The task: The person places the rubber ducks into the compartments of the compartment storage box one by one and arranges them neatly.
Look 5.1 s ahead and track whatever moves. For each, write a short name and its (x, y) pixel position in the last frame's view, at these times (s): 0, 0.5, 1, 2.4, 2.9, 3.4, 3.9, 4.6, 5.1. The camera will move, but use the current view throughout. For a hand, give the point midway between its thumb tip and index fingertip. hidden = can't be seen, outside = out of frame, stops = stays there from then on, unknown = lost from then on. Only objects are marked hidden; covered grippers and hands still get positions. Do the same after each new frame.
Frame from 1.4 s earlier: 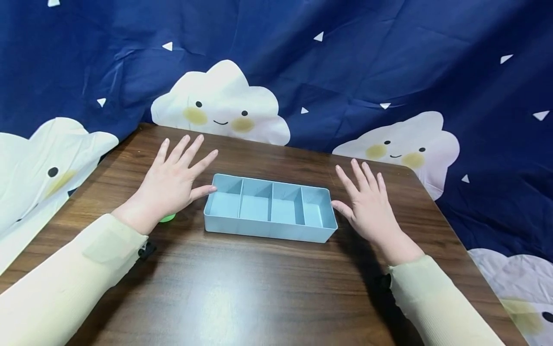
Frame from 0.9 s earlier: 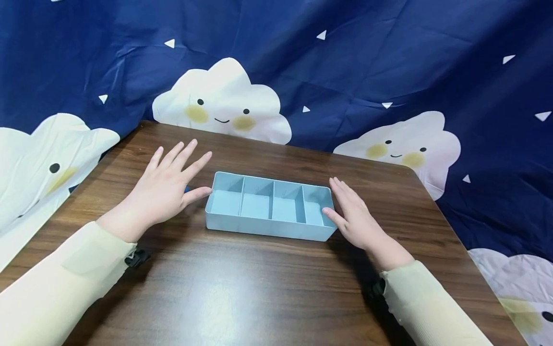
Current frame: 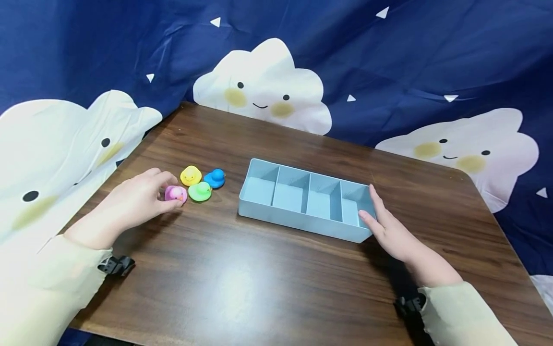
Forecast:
pink rubber duck: (176, 195) (178, 194) (178, 191) (248, 169) (262, 172) (264, 180) (265, 184) (266, 190) (266, 191)

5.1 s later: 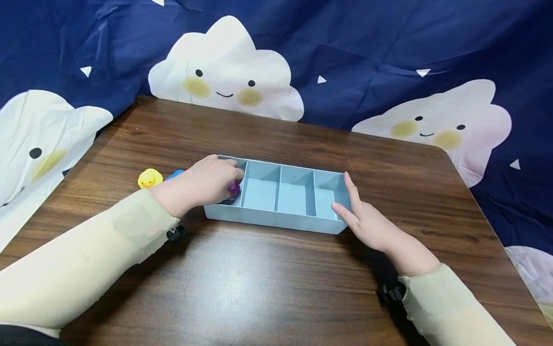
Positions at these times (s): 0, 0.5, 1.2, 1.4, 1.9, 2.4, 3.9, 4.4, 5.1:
green rubber duck: (161, 201) (161, 201) (161, 201) (161, 201) (161, 201) (162, 196) (168, 193) (191, 184) (240, 178)
left hand: (243, 191) (241, 190) (241, 185) (228, 167) (174, 178) (180, 195) (180, 196) (201, 189) (250, 182)

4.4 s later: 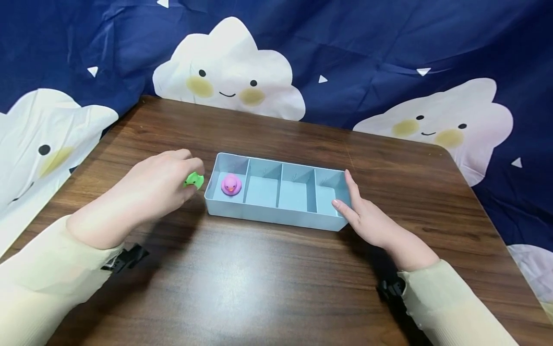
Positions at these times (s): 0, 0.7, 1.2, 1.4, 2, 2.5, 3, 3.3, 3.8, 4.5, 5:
green rubber duck: (194, 180) (242, 174) (259, 177) (263, 179) (267, 186) (269, 190) (269, 192) (269, 192) (269, 192) (269, 193) (263, 192)
left hand: (204, 185) (252, 179) (269, 180) (273, 182) (275, 188) (277, 193) (278, 193) (277, 194) (277, 194) (275, 192) (261, 165)

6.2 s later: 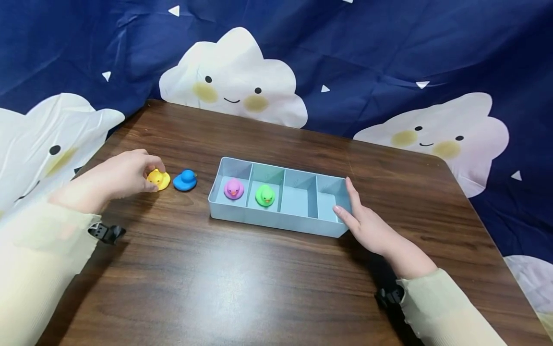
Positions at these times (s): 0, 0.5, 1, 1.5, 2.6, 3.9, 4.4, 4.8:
yellow rubber duck: (158, 179) (158, 179) (159, 174) (166, 167) (206, 158) (256, 166) (275, 168) (290, 174)
left hand: (167, 181) (168, 182) (169, 177) (175, 169) (215, 160) (264, 167) (282, 171) (297, 179)

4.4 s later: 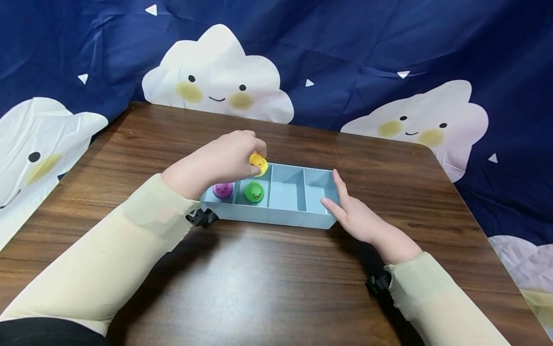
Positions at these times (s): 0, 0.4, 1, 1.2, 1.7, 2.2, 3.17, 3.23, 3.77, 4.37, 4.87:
yellow rubber duck: (258, 164) (274, 170) (290, 178) (293, 182) (293, 190) (293, 193) (292, 198) (292, 198) (285, 195) stops
left hand: (267, 166) (282, 174) (298, 182) (299, 187) (300, 192) (299, 194) (297, 195) (297, 194) (299, 191) (188, 148) (193, 168)

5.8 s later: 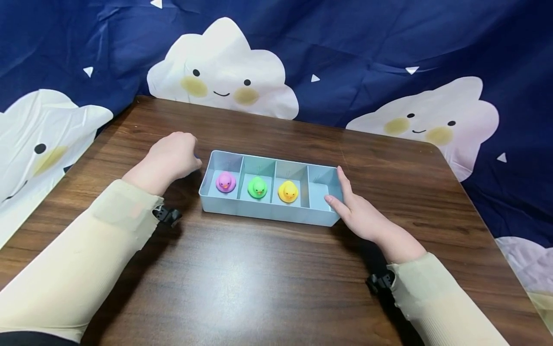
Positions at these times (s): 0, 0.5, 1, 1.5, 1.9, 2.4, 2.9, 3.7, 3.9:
blue rubber duck: (194, 164) (202, 155) (214, 150) (233, 153) (250, 156) (273, 154) (301, 158) (334, 173) hidden
left hand: (201, 159) (210, 156) (222, 152) (242, 157) (258, 161) (283, 159) (310, 164) (341, 181) (340, 184)

